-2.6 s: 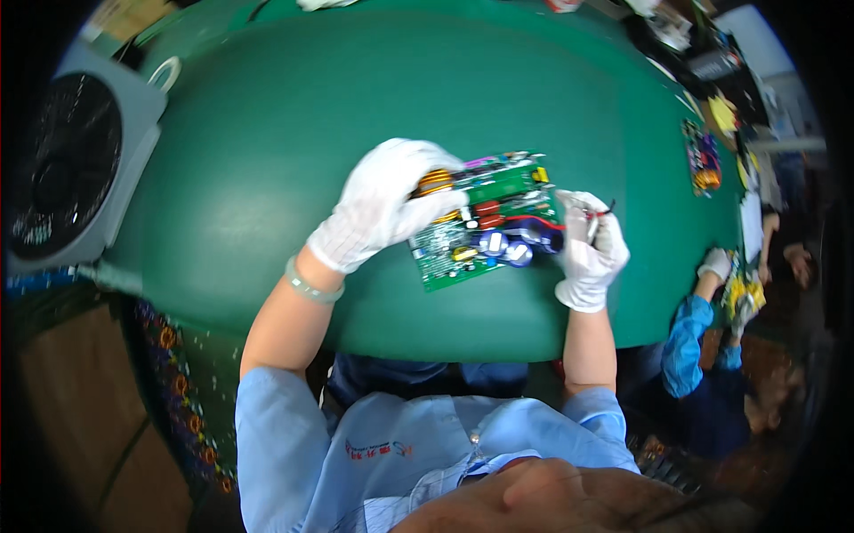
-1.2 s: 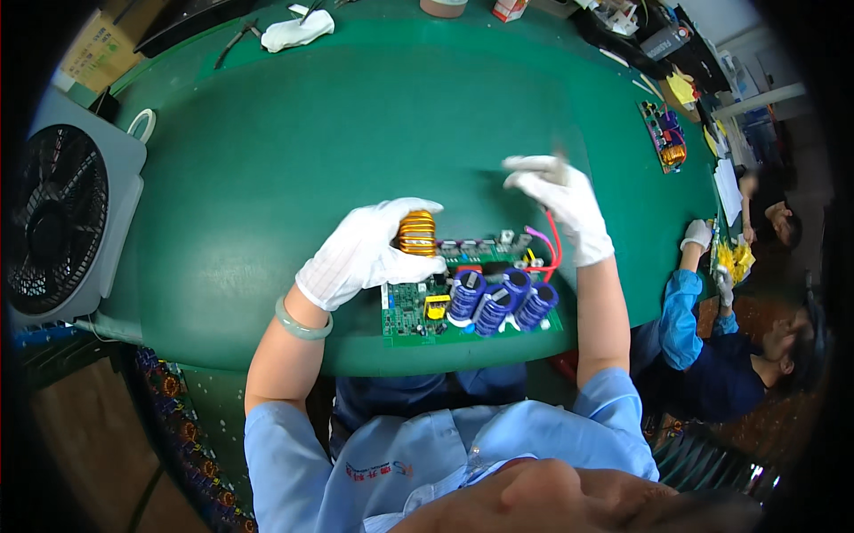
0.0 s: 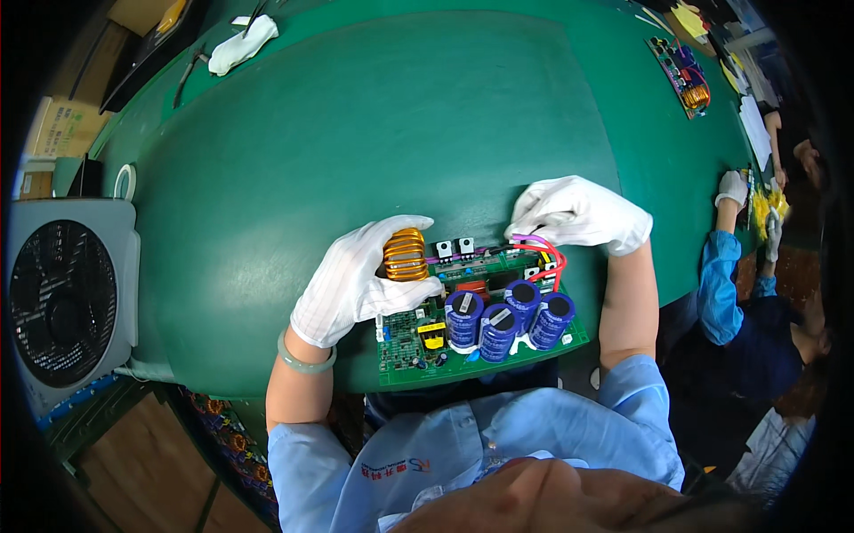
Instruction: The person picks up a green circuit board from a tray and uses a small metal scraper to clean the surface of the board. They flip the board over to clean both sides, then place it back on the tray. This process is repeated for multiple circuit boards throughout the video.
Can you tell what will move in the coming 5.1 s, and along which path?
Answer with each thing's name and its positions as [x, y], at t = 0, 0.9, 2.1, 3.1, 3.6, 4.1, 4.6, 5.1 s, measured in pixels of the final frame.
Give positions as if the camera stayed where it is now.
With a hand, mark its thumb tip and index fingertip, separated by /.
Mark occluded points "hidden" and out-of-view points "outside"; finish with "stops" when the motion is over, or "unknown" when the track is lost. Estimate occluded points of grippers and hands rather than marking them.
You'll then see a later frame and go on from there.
green circuit board with copper coil and blue capacitors: [474, 306] [476, 309] [472, 307] [470, 312] [460, 311] [451, 295] [462, 254] [458, 252]
small metal scraper: hidden [506, 216] [506, 210] [509, 217] [466, 229] [504, 210] [566, 155] [573, 139]
left hand: [437, 290]/[422, 225] [437, 288]/[420, 226] [430, 288]/[415, 230] [431, 301]/[415, 236] [423, 285]/[404, 225] [419, 269]/[414, 223] [403, 257]/[397, 194] [418, 244]/[411, 183]
right hand: [534, 248]/[522, 231] [527, 232]/[523, 218] [516, 221]/[516, 215] [500, 243]/[529, 234] [495, 297]/[469, 250] [501, 264]/[468, 228] [546, 199]/[528, 149] [541, 146]/[511, 144]

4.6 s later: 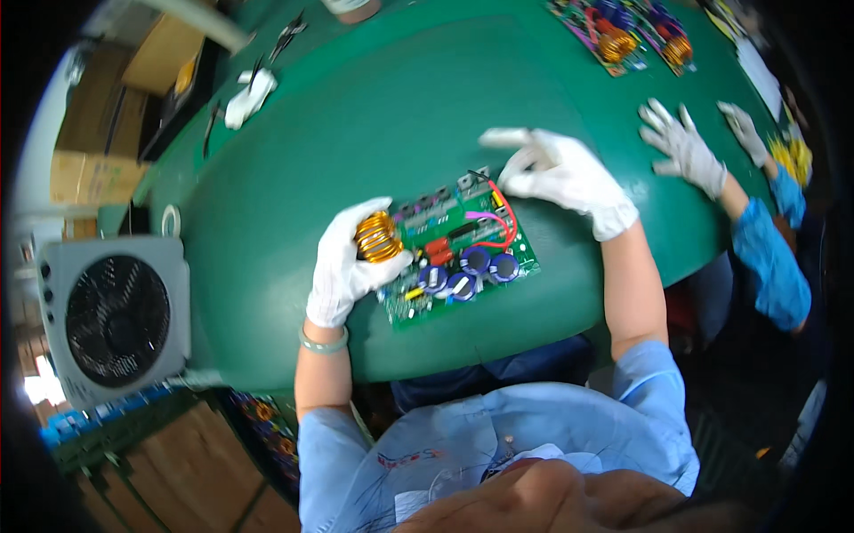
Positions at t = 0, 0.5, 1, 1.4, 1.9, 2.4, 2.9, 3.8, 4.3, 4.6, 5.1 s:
green circuit board with copper coil and blue capacitors: [451, 248] [438, 245] [438, 246] [444, 246] [438, 246] [445, 249] [433, 214] [474, 251] [481, 255] [476, 263] [475, 263]
small metal scraper: [528, 139] [525, 121] [532, 120] [523, 154] [504, 188] [502, 177] [570, 202] [481, 275] [495, 275] [513, 286] hidden
left hand: [399, 257]/[384, 203] [407, 243]/[387, 191] [407, 252]/[396, 197] [408, 251]/[398, 200] [408, 247]/[394, 199] [399, 248]/[386, 198] [414, 242]/[370, 207] [470, 310]/[470, 268] [465, 306]/[446, 267] [457, 307]/[442, 248] [432, 301]/[426, 254]
right hand: [516, 184]/[493, 141] [493, 136]/[477, 141] [496, 140]/[486, 137] [501, 173]/[472, 179] [488, 214]/[466, 203] [491, 204]/[478, 199] [553, 210]/[537, 184] [474, 303]/[496, 245] [476, 310]/[485, 250] [499, 323]/[493, 264] [487, 327]/[492, 259]

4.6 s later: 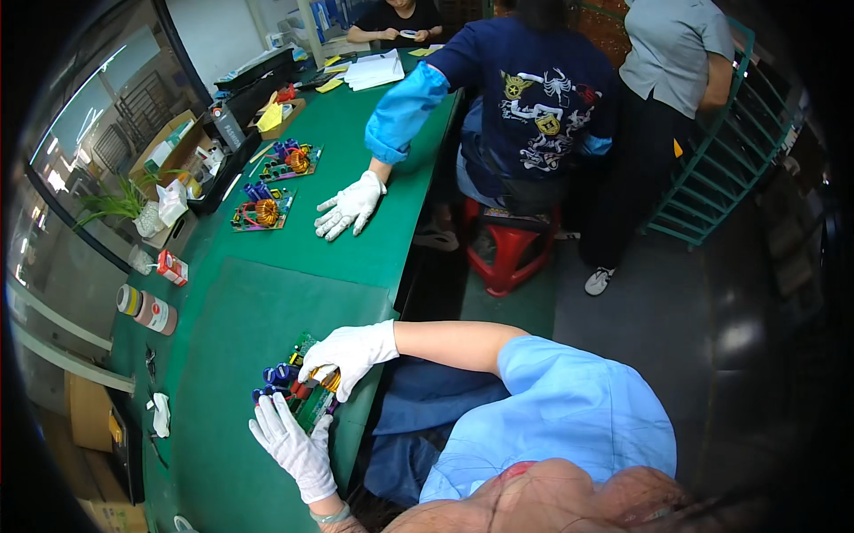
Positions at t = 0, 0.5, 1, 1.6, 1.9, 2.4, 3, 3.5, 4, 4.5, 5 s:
green circuit board with copper coil and blue capacitors: [299, 386] [300, 387] [300, 390] [304, 397] [301, 406] [304, 403] [291, 391] stops
left hand: [328, 418]/[274, 394] [318, 429]/[275, 405] [314, 439]/[283, 420] [294, 449]/[280, 439] [286, 435]/[256, 415] [298, 411]/[273, 396] [310, 383]/[266, 371] [296, 407]/[269, 389] [296, 399]/[276, 386] [301, 381]/[299, 382] [292, 382]/[288, 380]
right hand: [349, 401]/[306, 379] [341, 408]/[302, 377] [337, 405]/[304, 378] [340, 401]/[307, 380] [338, 401]/[302, 385] [326, 384]/[297, 368] [297, 379]/[283, 366] [300, 369]/[288, 360] [302, 370]/[291, 360] [292, 376]/[286, 364] [289, 376]/[285, 363]

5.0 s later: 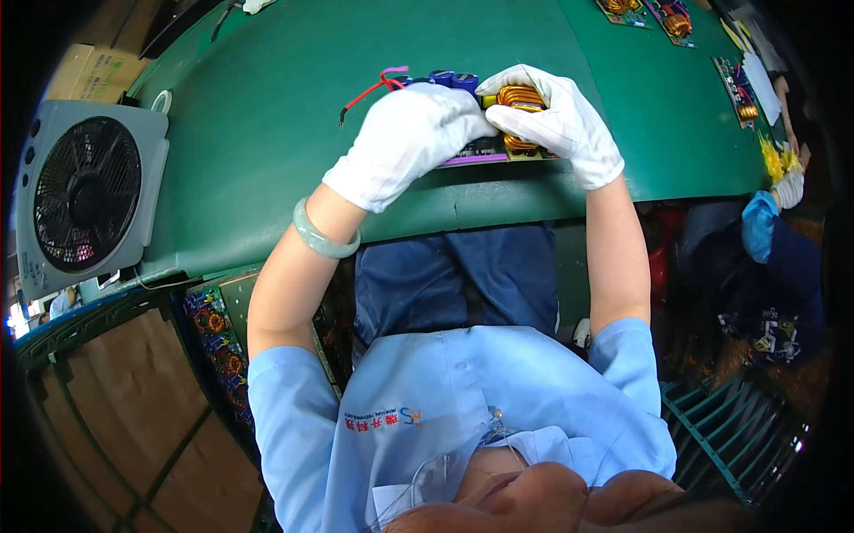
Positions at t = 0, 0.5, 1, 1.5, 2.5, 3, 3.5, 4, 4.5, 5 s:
left hand: [481, 123]/[476, 113] [375, 146]/[375, 140] [392, 152]/[382, 154] [405, 146]/[387, 159] [298, 127]/[327, 153] [314, 143]/[336, 167] [313, 144]/[335, 168] [315, 143]/[336, 167] [462, 179]/[446, 127] [487, 180]/[454, 126]
right hand: [487, 116]/[492, 96] [490, 110]/[492, 94] [518, 97]/[496, 92] [514, 92]/[495, 92] [518, 88]/[501, 93] [510, 85]/[496, 95] [509, 90]/[495, 96] [514, 91]/[496, 95] stops

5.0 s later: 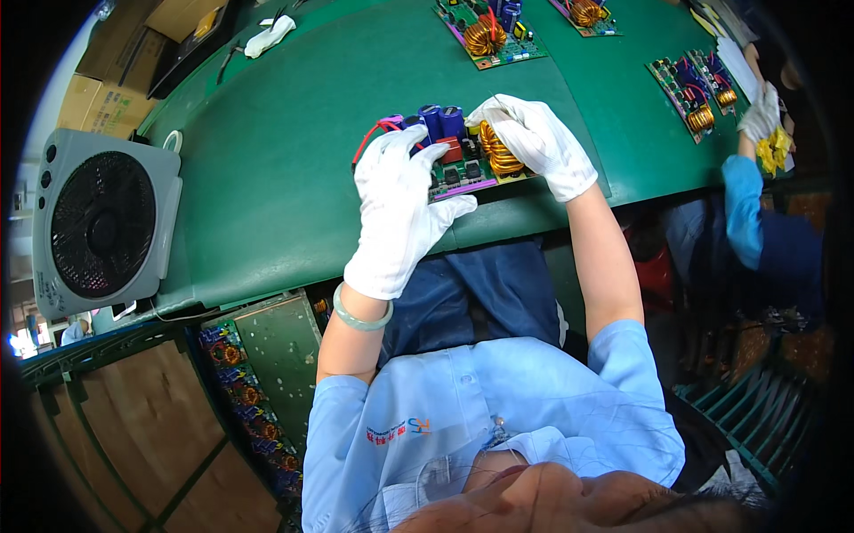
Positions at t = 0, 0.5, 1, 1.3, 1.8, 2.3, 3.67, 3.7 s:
green circuit board with copper coil and blue capacitors: [443, 156] [444, 154] [445, 158] [444, 166] [398, 188] [354, 199] [324, 437] [324, 436]
left hand: [478, 200]/[444, 153] [450, 206]/[426, 162] [456, 193]/[443, 144] [437, 225]/[434, 208] [393, 243]/[405, 232] [329, 228]/[318, 200] [320, 405]/[319, 419] [321, 405]/[318, 418]
right hand: [494, 122]/[481, 121] [487, 118]/[480, 120] [484, 132]/[483, 130] [572, 123]/[546, 118] [581, 123]/[561, 123] [574, 120]/[559, 119] [569, 95]/[557, 120] [571, 90]/[559, 116]

